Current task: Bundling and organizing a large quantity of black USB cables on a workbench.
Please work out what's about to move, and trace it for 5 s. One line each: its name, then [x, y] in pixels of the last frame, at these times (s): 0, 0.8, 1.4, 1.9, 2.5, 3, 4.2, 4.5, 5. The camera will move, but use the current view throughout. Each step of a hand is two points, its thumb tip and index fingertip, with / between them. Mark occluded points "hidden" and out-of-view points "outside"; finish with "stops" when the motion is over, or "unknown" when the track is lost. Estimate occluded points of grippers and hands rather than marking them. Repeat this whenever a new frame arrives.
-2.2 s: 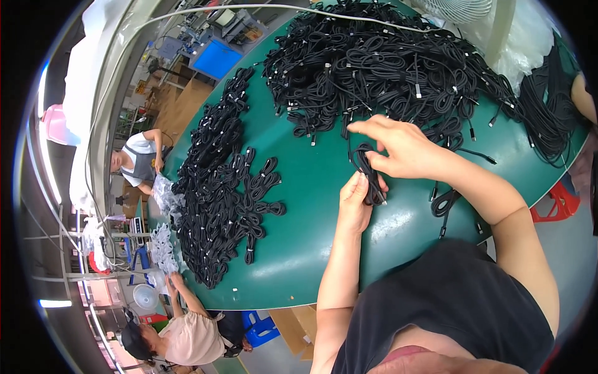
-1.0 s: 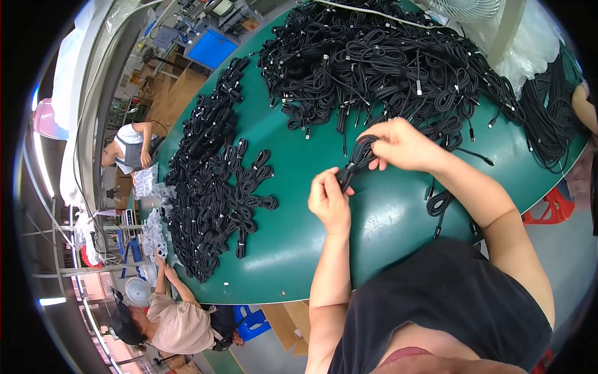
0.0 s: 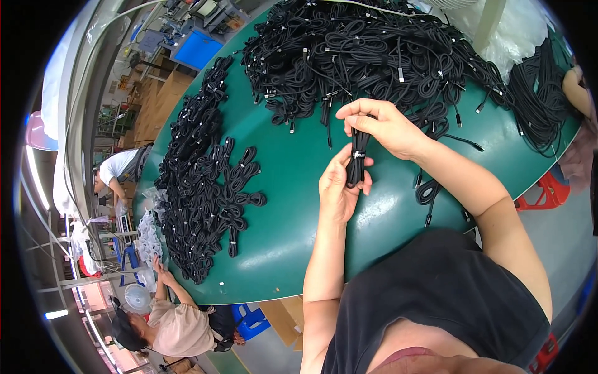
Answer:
coiled black USB cable: [358, 154] [352, 150] [347, 149] [349, 148] [347, 164] [354, 161] hidden hidden hidden
left hand: [339, 164]/[352, 144] [355, 162]/[348, 148] [337, 161]/[340, 150] [340, 162]/[346, 156] [318, 153]/[340, 158] [327, 149]/[339, 157] [314, 153]/[315, 150] stops
right hand: [349, 120]/[339, 119] [362, 132]/[349, 123] [352, 119]/[343, 118] [350, 118]/[348, 112] [342, 143]/[355, 147] [349, 144]/[363, 144] [425, 195]/[409, 168] [388, 189]/[371, 168] [390, 186]/[373, 167]

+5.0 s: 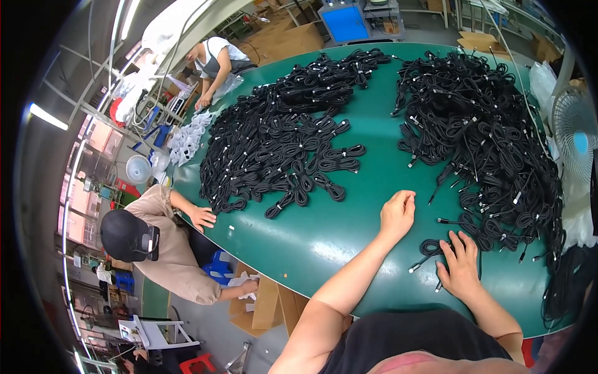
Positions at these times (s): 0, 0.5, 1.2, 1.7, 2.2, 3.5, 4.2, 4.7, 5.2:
coiled black USB cable: [435, 248] [447, 248] [430, 239] [436, 218] [435, 237] [435, 230] [422, 208] [422, 211] [434, 213]
left hand: [411, 198]/[412, 196] [408, 193]/[410, 192] [432, 219]/[442, 219] [425, 212]/[439, 213] [438, 230]/[440, 237] [432, 223]/[435, 229] [415, 204]/[429, 198] [417, 213]/[427, 209] [428, 221]/[440, 214]
right hand: [442, 266]/[445, 243] [447, 258]/[456, 241] [445, 251]/[443, 225] [457, 224]/[463, 213] [453, 237]/[456, 232] [457, 227]/[460, 222] [431, 240]/[434, 239] stops

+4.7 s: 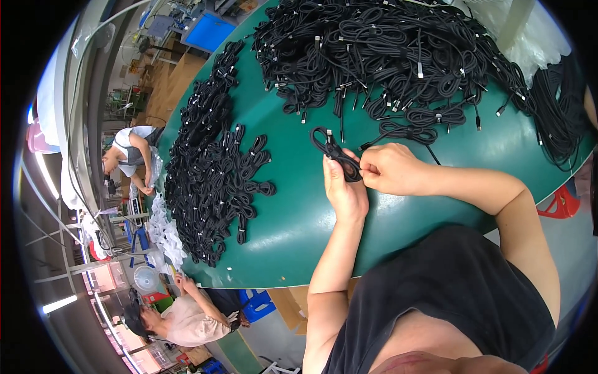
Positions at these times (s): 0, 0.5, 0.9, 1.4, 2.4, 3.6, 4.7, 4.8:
coiled black USB cable: [336, 154] [346, 149] [349, 149] [351, 148] [374, 149] hidden hidden hidden
coiled black USB cable: [408, 132] [408, 132] [408, 132] [408, 132] hidden [367, 159] [357, 161] [353, 158]
left hand: [329, 162]/[338, 150] [342, 161]/[352, 145] [349, 162]/[353, 139] [348, 161]/[353, 139] [364, 162]/[372, 150] [362, 164]/[366, 149] [354, 160]/[354, 148] [355, 160]/[352, 148]
right hand: [367, 174]/[372, 173] [362, 177]/[366, 172] [363, 165]/[367, 161] [364, 162]/[365, 159] [365, 115]/[368, 125] [362, 143]/[372, 150] [361, 152]/[365, 152] [364, 155]/[366, 155]

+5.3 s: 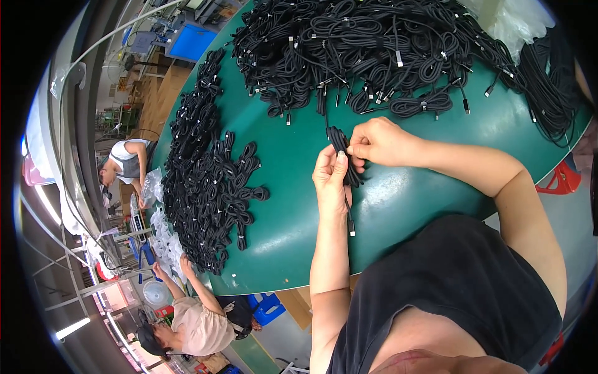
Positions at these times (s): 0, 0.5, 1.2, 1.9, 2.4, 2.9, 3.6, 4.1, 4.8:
coiled black USB cable: [344, 155] [327, 149] [335, 149] [332, 149] [338, 145] [350, 151] [352, 144] [335, 144] [329, 146]
left hand: [345, 154]/[344, 144] [323, 152]/[323, 141] [340, 154]/[339, 142] [330, 154]/[335, 138] [333, 152]/[341, 135] [338, 159]/[346, 148] [344, 155]/[346, 139] [308, 155]/[314, 140] [292, 156]/[301, 146]
right hand: [353, 151]/[360, 149] [359, 169]/[365, 165] [356, 163]/[363, 158] [352, 165]/[358, 157] [349, 171]/[353, 154] [346, 140]/[332, 128] [349, 114]/[344, 119] [346, 137]/[337, 127] [347, 127]/[341, 128]

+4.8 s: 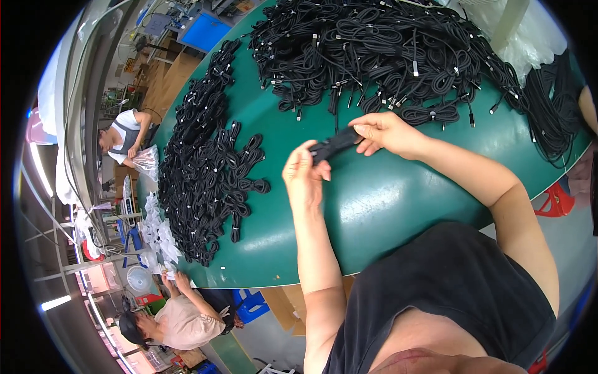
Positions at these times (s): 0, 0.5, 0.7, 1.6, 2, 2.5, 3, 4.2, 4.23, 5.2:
coiled black USB cable: [334, 99] [325, 107] [321, 111] [305, 136] [303, 145] [307, 144] [320, 140] [330, 140] stops
left hand: [300, 151]/[308, 142] [291, 149]/[297, 142] [306, 143]/[315, 137] [301, 147]/[311, 132] [304, 143]/[309, 135] [312, 142]/[316, 134] [328, 141]/[329, 133] [333, 142]/[344, 136] [333, 143]/[344, 137] [336, 148]/[331, 134]
right hand: [356, 128]/[350, 129] [331, 114]/[332, 101] [332, 142]/[328, 134] [329, 150]/[330, 129] [335, 155]/[328, 147] [340, 146]/[342, 144] [342, 146]/[344, 143] [336, 121]/[339, 117] [336, 121]/[339, 116] [328, 121]/[317, 104]

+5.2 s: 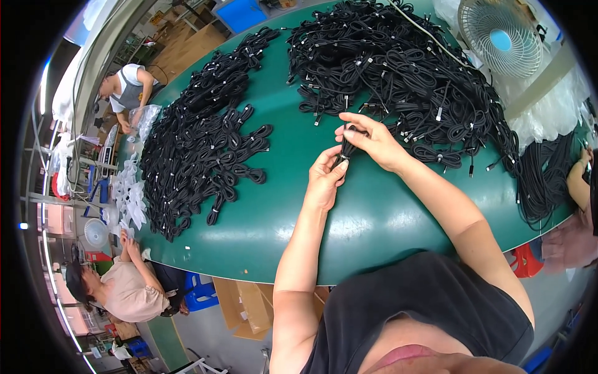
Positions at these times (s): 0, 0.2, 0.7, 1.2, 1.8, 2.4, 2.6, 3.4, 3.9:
coiled black USB cable: [346, 151] [355, 154] [358, 149] [312, 160] [325, 157] [323, 153] [322, 151] [343, 150] [351, 154]
left hand: [345, 161]/[343, 147] [349, 159]/[353, 150] [347, 159]/[352, 151] [302, 158]/[306, 143] [324, 158]/[331, 147] [314, 153]/[298, 132] [310, 150]/[303, 135] [325, 162]/[320, 142] [335, 166]/[330, 157]
right hand: [348, 134]/[341, 115] [358, 122]/[351, 109] [361, 109]/[354, 120] [345, 169]/[344, 162] [340, 168]/[340, 161] [336, 167]/[329, 145] [337, 148]/[332, 148] [358, 122]/[349, 142] [364, 125]/[354, 142]

